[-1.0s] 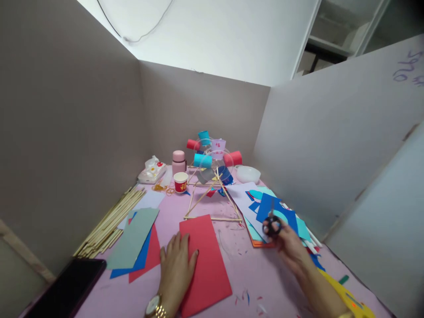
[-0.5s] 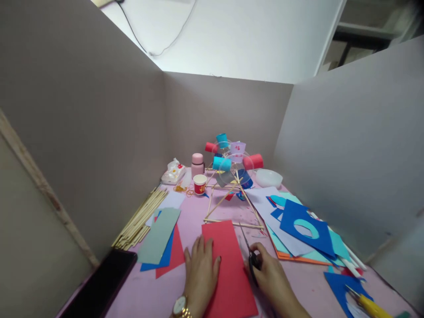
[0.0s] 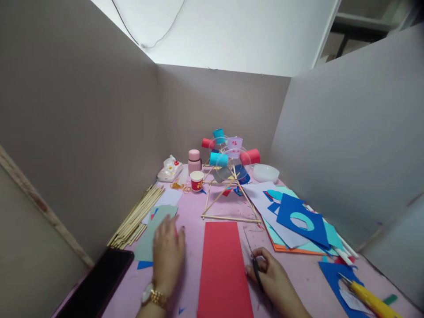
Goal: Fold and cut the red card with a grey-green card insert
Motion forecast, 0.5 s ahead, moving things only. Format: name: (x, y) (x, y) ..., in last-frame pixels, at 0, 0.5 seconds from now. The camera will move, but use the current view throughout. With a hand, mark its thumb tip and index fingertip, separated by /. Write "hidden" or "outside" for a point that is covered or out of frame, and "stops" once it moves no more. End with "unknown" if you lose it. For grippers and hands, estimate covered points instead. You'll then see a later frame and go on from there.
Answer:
black-handled scissors: (248, 258) (247, 267)
left hand: (182, 229)/(179, 219) (219, 254)/(213, 233)

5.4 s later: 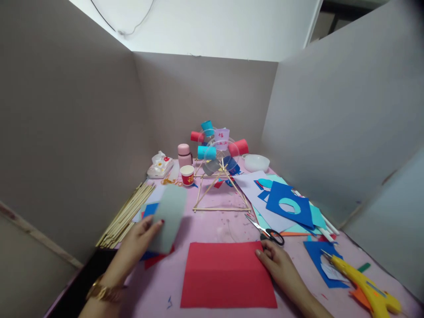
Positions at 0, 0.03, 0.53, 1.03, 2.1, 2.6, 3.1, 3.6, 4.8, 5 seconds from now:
large red card: (228, 274) (228, 274) (228, 258) (228, 258) (221, 244) (223, 248) (225, 251) (228, 254) (227, 247) (227, 246)
grey-green card: (178, 230) (178, 230) (235, 288) (219, 285) (219, 269) (145, 226) (181, 238) (222, 281) (225, 273) (225, 273)
right hand: (256, 249)/(255, 254) (256, 249)/(255, 254) (256, 254)/(256, 240) (241, 297)/(232, 271) unknown

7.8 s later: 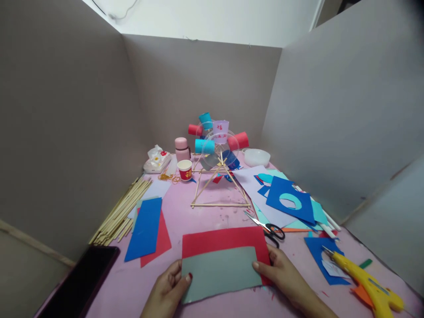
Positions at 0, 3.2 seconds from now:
large red card: (224, 243) (229, 257)
grey-green card: (221, 273) (161, 248)
left hand: (196, 270)/(202, 260) (182, 267)/(183, 254)
right hand: (256, 263)/(246, 246) (265, 242)/(258, 240)

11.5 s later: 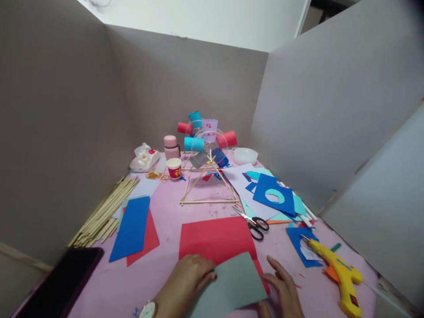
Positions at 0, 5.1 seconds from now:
grey-green card: (229, 287) (118, 222)
small red card: (149, 236) (227, 267)
right hand: (261, 294)/(255, 280) (255, 272)/(260, 247)

